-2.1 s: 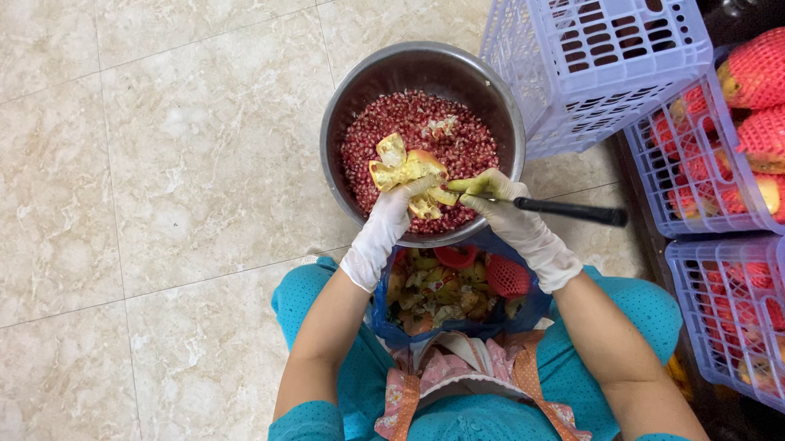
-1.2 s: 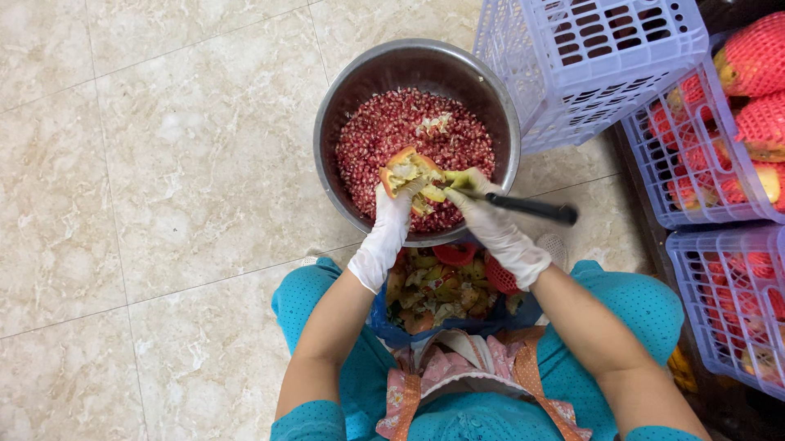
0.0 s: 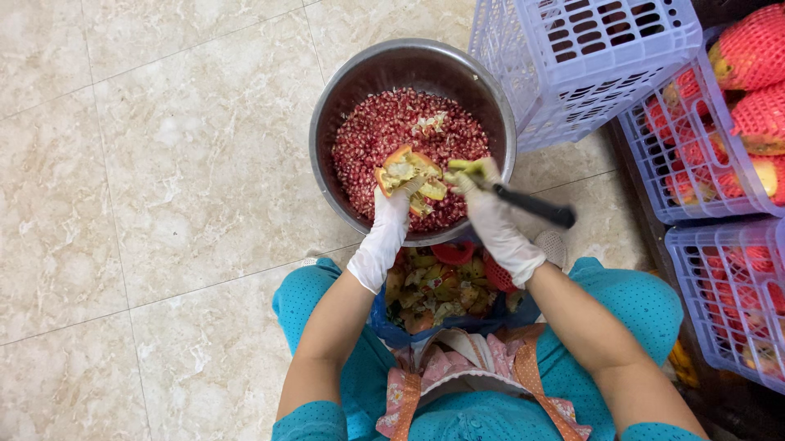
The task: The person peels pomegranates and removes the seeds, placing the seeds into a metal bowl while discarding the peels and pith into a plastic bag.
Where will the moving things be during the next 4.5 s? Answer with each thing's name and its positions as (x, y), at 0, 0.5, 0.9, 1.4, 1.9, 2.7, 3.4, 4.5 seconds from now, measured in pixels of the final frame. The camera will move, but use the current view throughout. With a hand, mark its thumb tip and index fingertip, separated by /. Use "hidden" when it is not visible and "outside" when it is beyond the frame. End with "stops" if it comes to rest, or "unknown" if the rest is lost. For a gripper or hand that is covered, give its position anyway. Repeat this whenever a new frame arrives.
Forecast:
black-handled knife: (509, 196) (512, 196) (524, 187) (510, 211) (494, 170) (496, 182) (547, 198) (477, 251)
opened pomegranate rind: (411, 178) (411, 179) (385, 166) (386, 158) (407, 164) (399, 170) (406, 166) (440, 228)
left hand: (419, 178)/(413, 168) (420, 178)/(413, 170) (397, 159)/(404, 151) (398, 153)/(395, 147) (402, 161)/(399, 154) (411, 170)/(408, 162) (412, 179)/(401, 152) (416, 171)/(436, 196)
right hand: (456, 177)/(459, 174) (457, 174)/(462, 171) (461, 171)/(468, 166) (440, 192)/(445, 188) (439, 178)/(437, 176) (440, 175)/(444, 173) (473, 171)/(477, 163) (453, 194)/(436, 181)

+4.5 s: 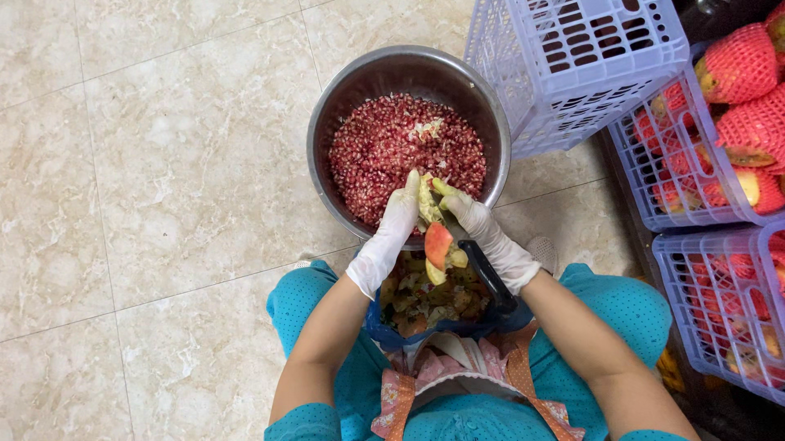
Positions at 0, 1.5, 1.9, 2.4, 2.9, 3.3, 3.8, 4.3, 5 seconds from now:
black-handled knife: (472, 254) (483, 223) (524, 207) (540, 202) (518, 156) (477, 159) (471, 156) (463, 158) (460, 159)
opened pomegranate rind: (437, 230) (441, 233) (446, 261) (422, 314) stops
clump of white pith and seeds: (426, 130) (426, 130) (426, 130) (431, 133) (421, 156) (442, 182) (440, 184) (443, 185) (442, 193)
left hand: (413, 174)/(433, 198) (415, 181)/(433, 207) (430, 203)/(443, 229) (428, 147)/(436, 133) (416, 168)/(418, 153) (439, 189)/(435, 178) (433, 185)/(432, 172) (444, 192)/(437, 180) (435, 183)/(439, 178)
right hand: (450, 197)/(433, 184) (443, 196)/(448, 195) (467, 184)/(471, 176) (477, 198)/(477, 197) (484, 179)/(482, 166) (447, 186)/(449, 178) (447, 188)/(448, 182) stops

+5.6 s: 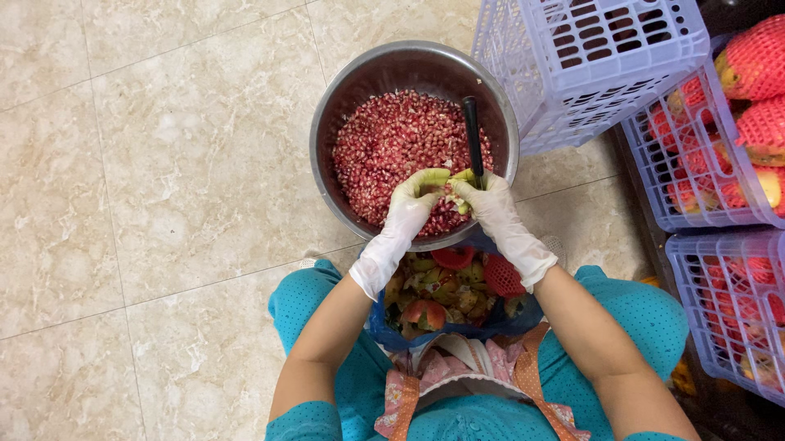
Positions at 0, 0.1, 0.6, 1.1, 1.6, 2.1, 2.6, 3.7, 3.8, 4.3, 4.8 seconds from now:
black-handled knife: (475, 153) (478, 152) (486, 151) (485, 150) (494, 146) (449, 244) (498, 194) (507, 193) (506, 190) (538, 193) (583, 176)
left hand: (442, 191)/(446, 177) (446, 189)/(446, 182) (446, 184)/(449, 185) (454, 192)/(450, 186) (423, 194)/(434, 167) (403, 218)/(388, 218) (397, 199)/(395, 194) (412, 168)/(407, 168) (413, 166)/(411, 164) (413, 171)/(421, 167) (446, 160)/(443, 157)
right hand: (454, 183)/(454, 182) (454, 183)/(454, 183) (457, 181)/(455, 181) (459, 179)/(456, 176) (464, 176)/(464, 173) (447, 263)/(442, 245) (485, 221)/(478, 212) (491, 217)/(481, 210) (492, 216)/(481, 209) (525, 195)/(494, 197) (543, 187)/(531, 167)

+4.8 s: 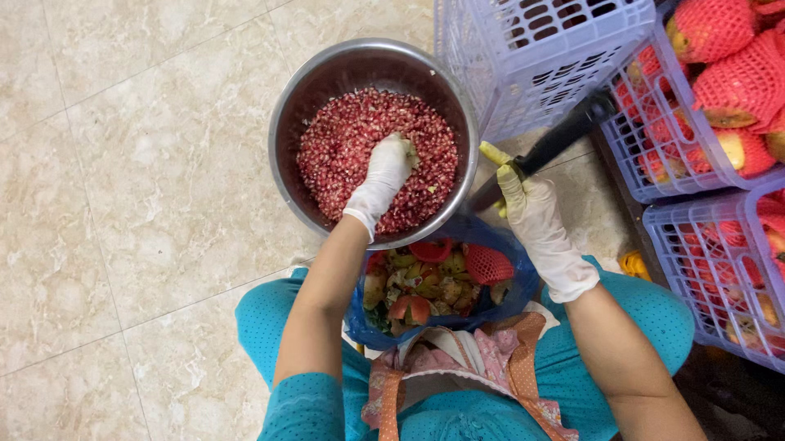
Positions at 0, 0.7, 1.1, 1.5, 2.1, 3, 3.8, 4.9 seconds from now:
black-handled knife: (537, 157) (555, 178) (512, 210) (520, 195) (503, 198) (480, 209) (480, 212) (476, 193)
left hand: (415, 154)/(411, 151) (409, 154)/(415, 149) (428, 172)/(434, 166) (412, 165)/(416, 160) (414, 277)/(418, 262) (380, 163)/(390, 130) (287, 156)/(287, 160) (317, 156)/(318, 154)
right hand: (499, 172)/(488, 153) (504, 174)/(499, 143) (500, 177)/(484, 154) (513, 162)/(492, 148) (490, 186)/(504, 156) (459, 189)/(464, 191) (459, 185)/(462, 189) (459, 178)/(461, 171)

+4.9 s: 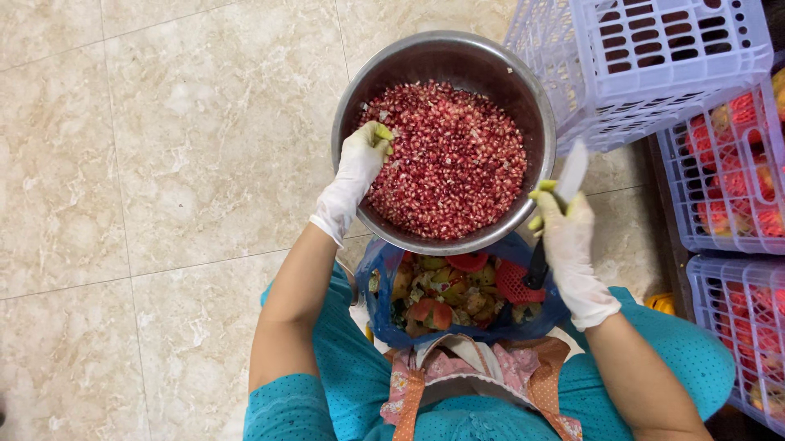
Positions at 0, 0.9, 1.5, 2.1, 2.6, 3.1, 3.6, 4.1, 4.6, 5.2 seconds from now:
black-handled knife: (554, 214) (518, 221) (515, 222) (514, 222) (517, 222) (513, 222) (514, 222) (514, 221) (513, 220) (550, 204)
left hand: (386, 141)/(387, 140) (381, 124)/(382, 115) (375, 136)/(381, 132) (383, 150)/(394, 144) (382, 153)/(384, 151) (388, 150)/(387, 150) (393, 172)/(402, 169) (380, 167)/(389, 162) (398, 166)/(399, 160) (470, 135)/(474, 134)
right hand: (540, 196)/(542, 188) (501, 210)/(498, 202) (496, 210)/(492, 203) (498, 208)/(492, 201) (501, 208)/(495, 201) (498, 208)/(492, 203) (499, 207)/(492, 201) (498, 206)/(491, 200) (496, 207)/(490, 202) (536, 190)/(529, 183)

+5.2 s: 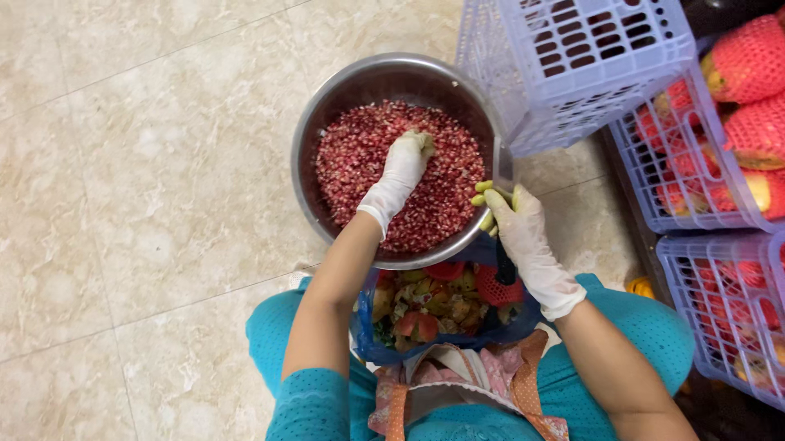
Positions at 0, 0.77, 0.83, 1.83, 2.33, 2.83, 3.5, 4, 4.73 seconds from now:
black-handled knife: (503, 208) (458, 189) (451, 189) (462, 209) stops
red-yellow pomegranate in foam net: hidden hidden hidden hidden outside (657, 253) (543, 236) (411, 213) (329, 172)
greenish pomegranate: hidden hidden hidden hidden hidden hidden outside (470, 195) (408, 185)
red foam net sleeve: hidden hidden hidden hidden hidden hidden outside (494, 181) (409, 233)
left hand: (428, 146)/(432, 145) (430, 296)/(433, 290) (427, 299)/(425, 293) (637, 266)/(649, 240) (752, 248)/(752, 228) (645, 208)/(654, 212) (520, 235)/(533, 210) (405, 227)/(396, 189) (332, 221)/(333, 196)
right hand: (490, 195)/(483, 189) (444, 177)/(441, 177) (431, 185)/(437, 171) outside outside unknown

